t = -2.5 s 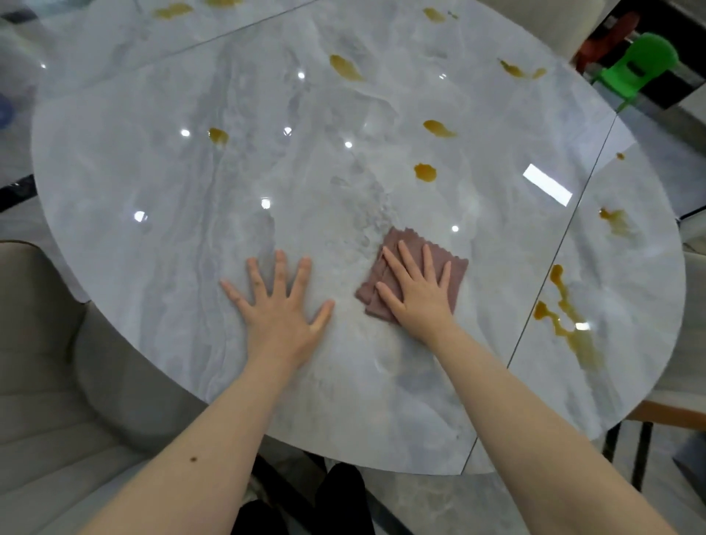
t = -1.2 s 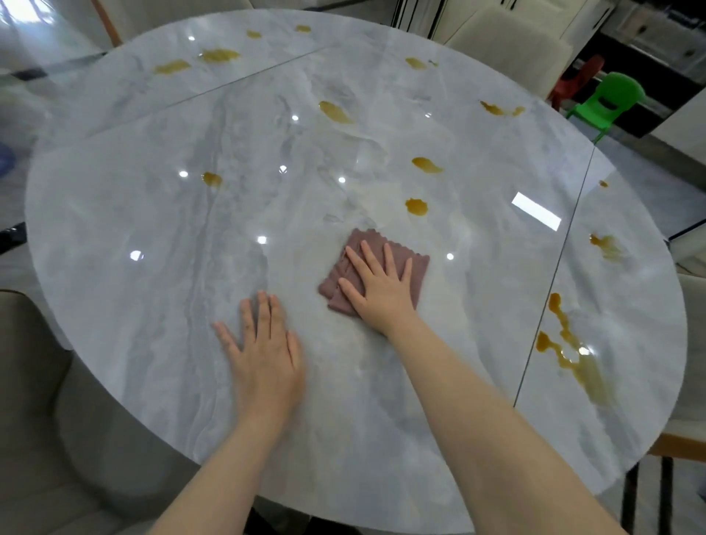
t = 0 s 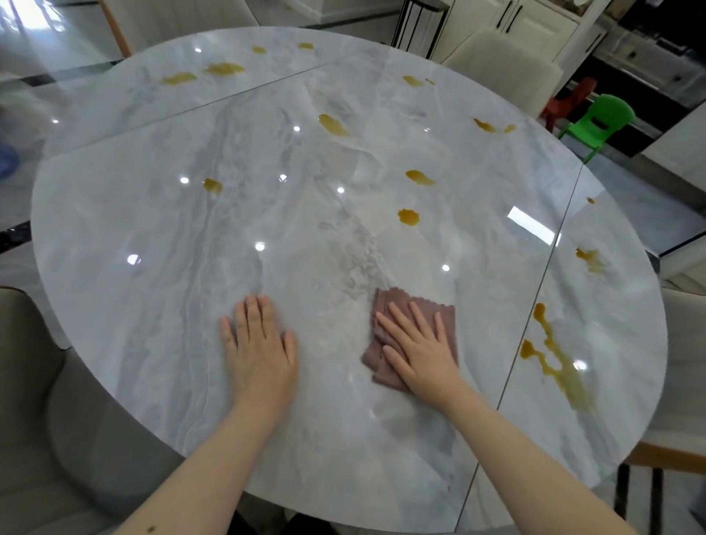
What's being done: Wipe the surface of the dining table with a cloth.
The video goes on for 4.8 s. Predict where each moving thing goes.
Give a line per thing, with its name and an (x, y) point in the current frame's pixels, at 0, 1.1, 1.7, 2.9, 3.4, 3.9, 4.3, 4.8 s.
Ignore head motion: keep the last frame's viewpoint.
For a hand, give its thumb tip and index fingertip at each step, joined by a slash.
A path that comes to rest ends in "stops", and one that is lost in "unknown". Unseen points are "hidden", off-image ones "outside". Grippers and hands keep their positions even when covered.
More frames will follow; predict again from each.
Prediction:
mauve cleaning cloth: (410, 339) (403, 233) (390, 249) (412, 257) (450, 196) (437, 198) (391, 191) (419, 179)
left hand: (285, 333)/(259, 307) (340, 228)/(323, 208) (332, 223)/(322, 205) (336, 227)/(322, 209) (356, 181)/(346, 160) (354, 178)/(343, 163) stops
right hand: (386, 345)/(379, 313) (376, 241)/(378, 213) (368, 261)/(361, 231) (390, 269)/(387, 239) (425, 187)/(439, 174) (418, 208)/(417, 182) (369, 199)/(368, 172) (396, 179)/(402, 161)

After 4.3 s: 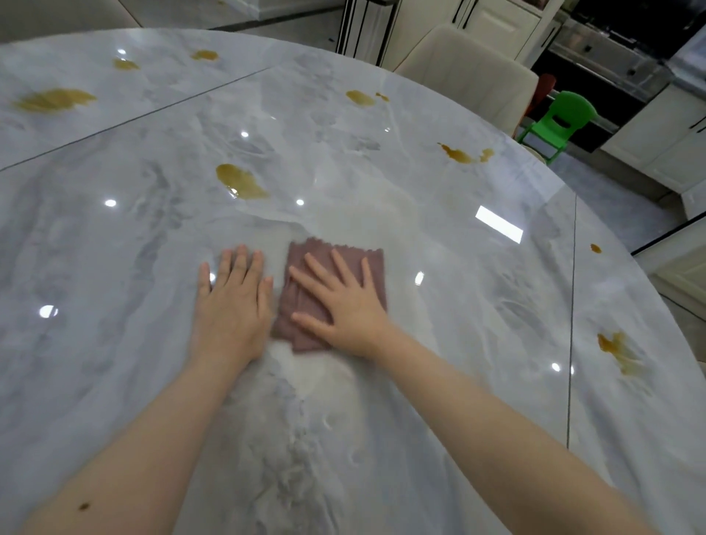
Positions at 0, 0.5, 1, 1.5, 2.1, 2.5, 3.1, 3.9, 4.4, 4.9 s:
mauve cleaning cloth: (332, 295) (375, 260) (386, 297) (187, 364) (40, 383) outside outside (189, 373) (276, 274) (259, 180)
left hand: (267, 279)/(254, 253) (263, 279)/(253, 249) (236, 295)/(237, 272) outside outside outside outside outside (152, 254)/(123, 215) (179, 222)/(146, 187)
right hand: (296, 315)/(293, 265) (340, 264)/(349, 231) (347, 301)/(358, 262) (131, 406)/(132, 334) outside outside outside (140, 414)/(142, 345) (232, 293)/(243, 245) (221, 187)/(229, 155)

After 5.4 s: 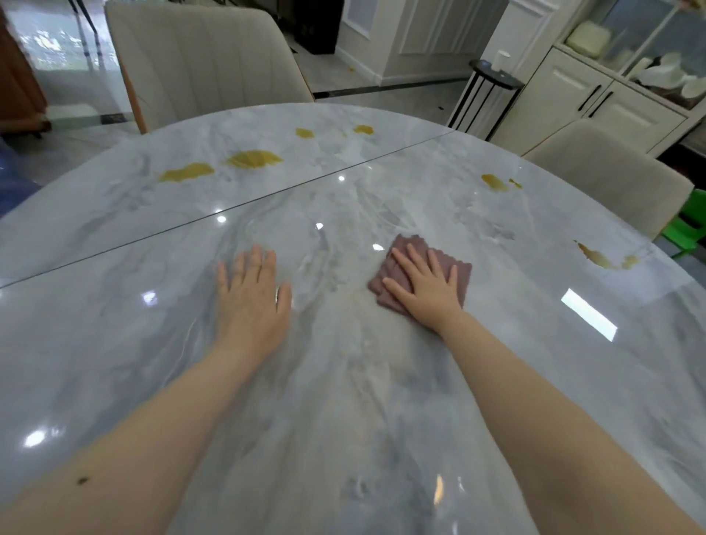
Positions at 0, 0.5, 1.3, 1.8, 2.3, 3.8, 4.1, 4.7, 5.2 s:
mauve cleaning cloth: (420, 278) (382, 303) (412, 271) (377, 374) outside outside outside outside outside
left hand: (282, 277)/(267, 246) (262, 299)/(249, 270) (258, 297)/(250, 266) (282, 336)/(275, 307) outside/(340, 452) outside outside outside outside
right hand: (387, 279)/(395, 249) (351, 321)/(344, 278) (375, 272)/(387, 242) (340, 380)/(336, 339) outside/(442, 524) outside outside outside outside

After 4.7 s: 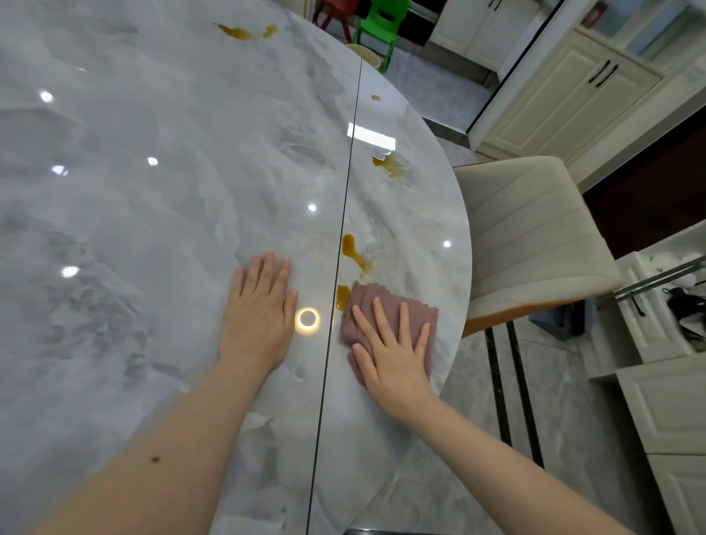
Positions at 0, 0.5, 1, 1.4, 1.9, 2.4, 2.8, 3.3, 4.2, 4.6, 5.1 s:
mauve cleaning cloth: (389, 331) (372, 245) (361, 293) (375, 234) (353, 241) (388, 293) (365, 209) (352, 232) (403, 226) (389, 219) (413, 176)
left hand: (291, 291)/(279, 264) (289, 290)/(279, 265) (287, 289)/(276, 266) (285, 288)/(276, 265) (286, 289)/(277, 264) (294, 290)/(279, 270) (298, 219)/(280, 205) (299, 219)/(281, 205) (294, 221)/(280, 199) (322, 206)/(309, 188) (348, 160)/(334, 146)
right hand: (357, 344)/(360, 304) (342, 244)/(345, 220) (328, 301)/(329, 264) (347, 231)/(351, 208) (325, 244)/(325, 217) (356, 303)/(353, 269) (340, 216)/(334, 193) (329, 239)/(320, 215) (380, 225)/(381, 204) (369, 228)/(356, 205) (392, 179)/(387, 160)

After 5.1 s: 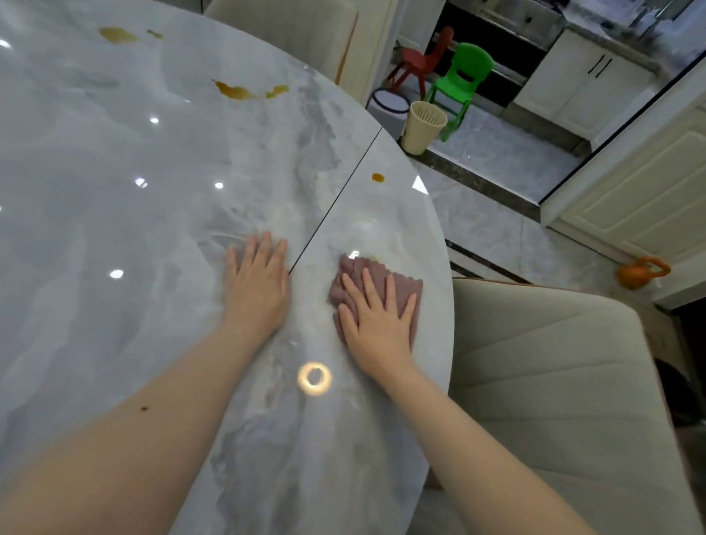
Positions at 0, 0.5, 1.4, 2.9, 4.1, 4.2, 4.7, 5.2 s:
mauve cleaning cloth: (376, 301) (388, 260) (388, 309) (363, 238) (383, 236) (360, 233) (406, 314) (529, 356)
left hand: (283, 266)/(280, 241) (280, 264)/(278, 240) (282, 266)/(277, 241) (288, 259)/(287, 234) (289, 258)/(287, 233) (290, 261)/(287, 238) (302, 282)/(300, 267) (433, 315)/(428, 298)
right hand: (341, 303)/(345, 271) (361, 261)/(360, 236) (368, 315)/(362, 286) (337, 245)/(336, 220) (356, 240)/(359, 215) (333, 239)/(334, 212) (395, 317)/(382, 312) (567, 312)/(552, 334)

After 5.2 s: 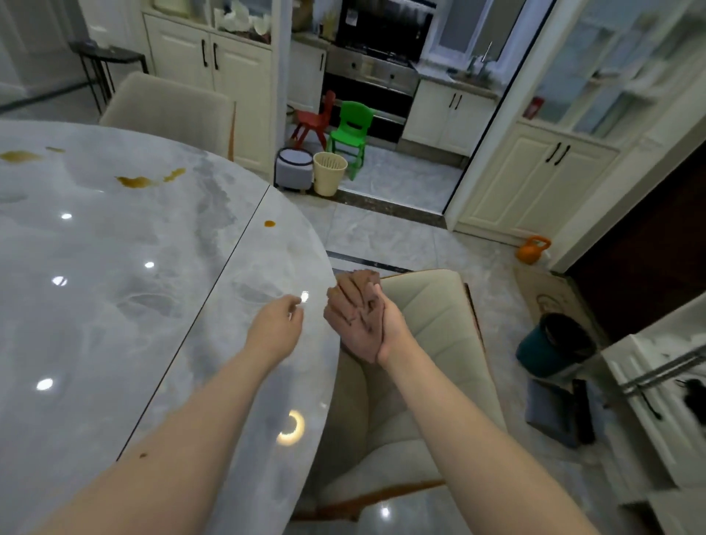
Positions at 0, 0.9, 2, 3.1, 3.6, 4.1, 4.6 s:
mauve cleaning cloth: (355, 313) (633, 285) (512, 175) (367, 154) (321, 175) (298, 199) (288, 220)
left hand: (297, 307)/(297, 298) (661, 248)/(647, 265) (515, 157)/(497, 155) (348, 151)/(336, 130) (310, 184)/(312, 184) (290, 210)/(291, 200) (271, 239)/(251, 239)
right hand: (374, 280)/(358, 294) (645, 258)/(595, 261) (518, 161)/(508, 164) (364, 128)/(359, 135) (307, 154)/(303, 161) (280, 183)/(279, 181) (277, 210)/(269, 212)

